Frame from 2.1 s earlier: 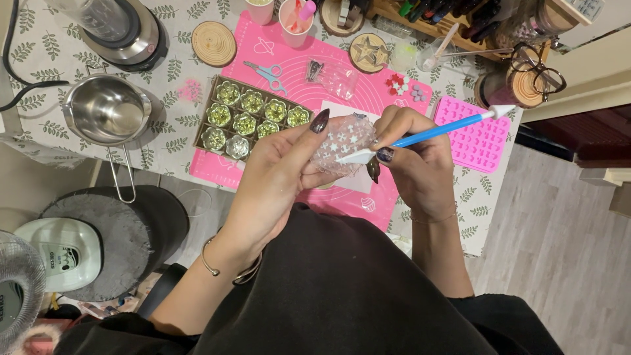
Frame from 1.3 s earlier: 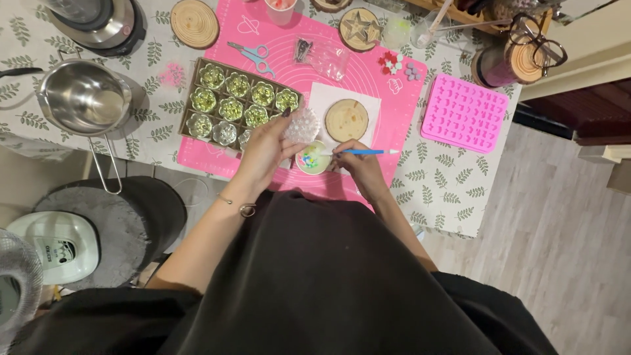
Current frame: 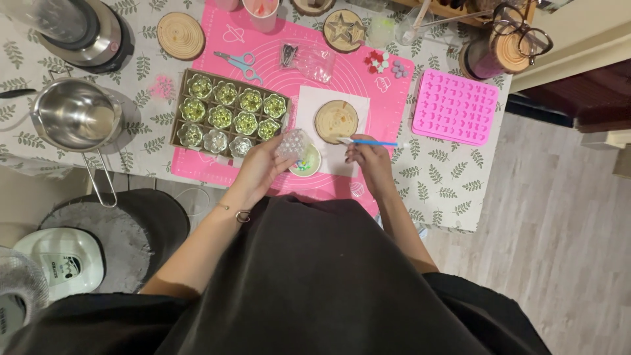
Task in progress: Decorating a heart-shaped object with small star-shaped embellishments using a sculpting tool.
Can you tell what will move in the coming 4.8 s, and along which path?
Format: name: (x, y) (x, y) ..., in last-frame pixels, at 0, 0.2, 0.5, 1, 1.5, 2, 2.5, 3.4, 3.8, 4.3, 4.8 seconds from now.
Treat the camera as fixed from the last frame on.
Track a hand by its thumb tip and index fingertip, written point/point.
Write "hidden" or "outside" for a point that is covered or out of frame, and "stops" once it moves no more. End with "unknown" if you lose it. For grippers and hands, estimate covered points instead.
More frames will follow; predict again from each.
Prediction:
translucent heart-shaped star mold: (293, 145) (288, 132) (290, 123) (306, 145) (311, 162) (314, 167) (313, 161) (309, 164) (309, 164) (292, 167) (293, 170)
blue sculpting tool with white tips: (373, 143) (351, 122) (342, 123) hidden hidden hidden hidden hidden hidden hidden hidden
left hand: (278, 137)/(291, 135) (271, 127)/(289, 122) (265, 121)/(287, 113) (267, 145)/(280, 101) (264, 183)/(260, 97) (264, 181)/(273, 111) (261, 172)/(260, 104) (265, 177)/(238, 100) (263, 179)/(241, 101) (271, 174)/(239, 98) (269, 170)/(247, 105)
right hand: (359, 144)/(353, 138) (340, 137)/(341, 145) (333, 138)/(343, 151) (334, 150)/(320, 136) (353, 159)/(334, 146) (355, 162)/(337, 150) (352, 169)/(334, 150) (344, 172)/(320, 156) (344, 171)/(319, 153) (334, 168)/(315, 159) (335, 170)/(304, 148)

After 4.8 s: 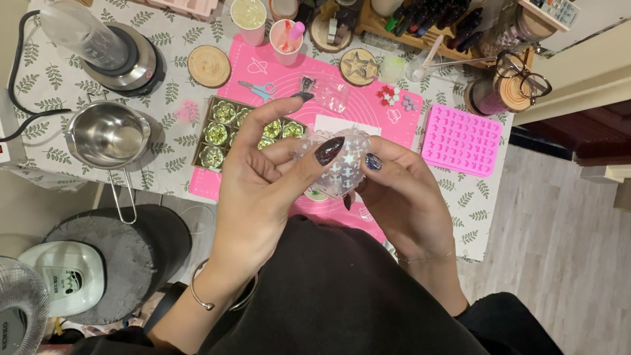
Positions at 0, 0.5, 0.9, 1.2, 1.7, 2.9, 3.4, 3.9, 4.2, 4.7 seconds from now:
translucent heart-shaped star mold: (335, 161) (340, 161) (337, 148) (339, 145) (336, 145) (346, 155) (327, 168) stops
small paper cup with colorful decorations: (317, 193) (317, 193) (317, 193) (317, 193) (317, 193) (317, 193) (326, 176) stops
left hand: (320, 157)/(298, 103) (321, 155)/(306, 105) (320, 155)/(303, 103) (318, 155)/(303, 100) (317, 154)/(306, 104) (320, 156)/(325, 157) (327, 192)/(324, 154) (334, 183)/(324, 149) (329, 182)/(324, 151) (326, 178)/(324, 158)
right hand: (372, 161)/(342, 144) (375, 158)/(342, 140) (372, 153)/(359, 156) (373, 150)/(353, 148) (366, 154)/(350, 160) (352, 164)/(355, 149) (334, 168)/(339, 166) (332, 171)/(335, 174) (340, 161)/(339, 164) (347, 143)/(356, 148)

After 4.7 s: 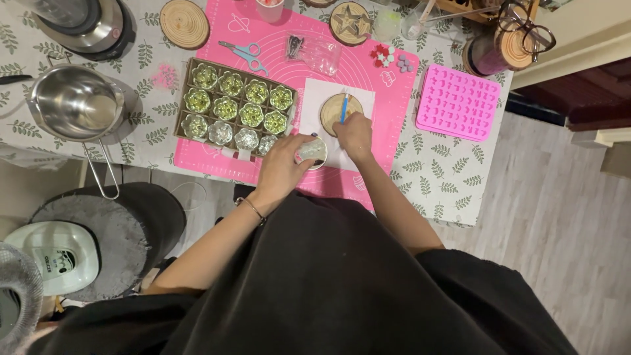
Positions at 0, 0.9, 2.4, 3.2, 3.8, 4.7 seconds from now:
translucent heart-shaped star mold: (312, 150) (307, 151) (285, 138) (300, 133) (302, 133) (306, 138)
blue sculpting tool with white tips: (343, 110) (366, 120) (341, 123) (354, 120) stops
small paper cup with colorful decorations: (313, 156) (307, 156) (314, 141) stops
left hand: (313, 162)/(311, 140) (318, 165)/(304, 133) (264, 124)/(286, 128) (285, 124)/(299, 126) (288, 124)/(300, 127) (292, 123)/(304, 130)
right hand: (337, 122)/(347, 127) (364, 126)/(360, 117) (330, 131)/(335, 135) (339, 118)/(332, 118) (338, 119)/(331, 121) (345, 116)/(333, 122)

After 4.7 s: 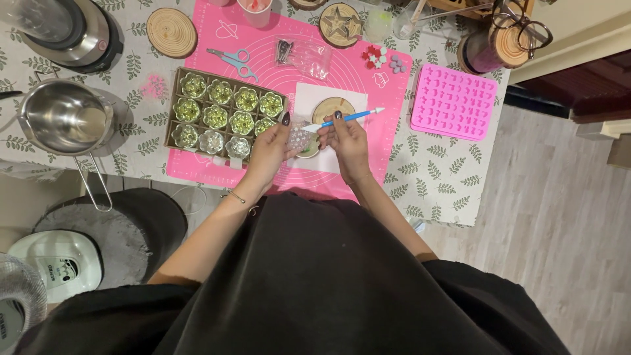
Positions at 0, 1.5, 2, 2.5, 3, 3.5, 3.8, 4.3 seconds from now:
right hand: (338, 115)/(327, 121) (329, 118)/(326, 119) (335, 115)/(328, 118) (337, 115)/(328, 120) (334, 115)/(325, 120) (335, 118)/(327, 121) (325, 121)/(322, 120) (327, 120)/(326, 119)

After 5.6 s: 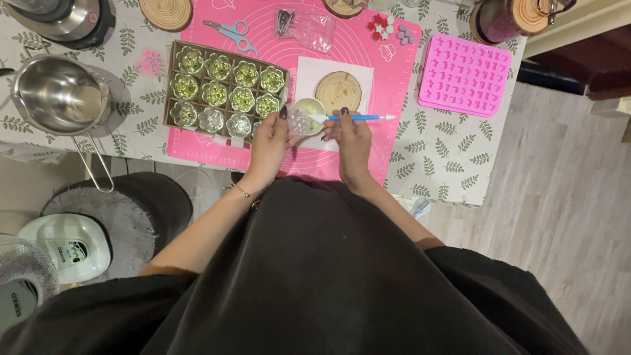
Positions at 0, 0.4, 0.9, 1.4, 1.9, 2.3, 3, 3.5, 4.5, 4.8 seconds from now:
blue sculpting tool with white tips: (353, 117) (351, 116) (350, 118) (339, 127) (334, 127) (335, 138) (342, 136) (345, 131) (336, 140) (339, 138)
left hand: (283, 116)/(294, 119) (283, 119)/(297, 121) (282, 119)/(294, 121) (283, 115)/(296, 121) (283, 117)/(295, 122) (282, 115)/(295, 120) (291, 122)/(299, 133) (291, 123)/(299, 133) (279, 118)/(294, 123) (281, 121)/(295, 122)
right hand: (343, 112)/(333, 114) (339, 112)/(328, 112) (339, 115)/(329, 115) (321, 125)/(315, 119) (317, 125)/(312, 121) (319, 135)/(312, 123) (328, 130)/(322, 126) (331, 127)/(323, 123) (321, 135)/(316, 126) (323, 134)/(316, 125)

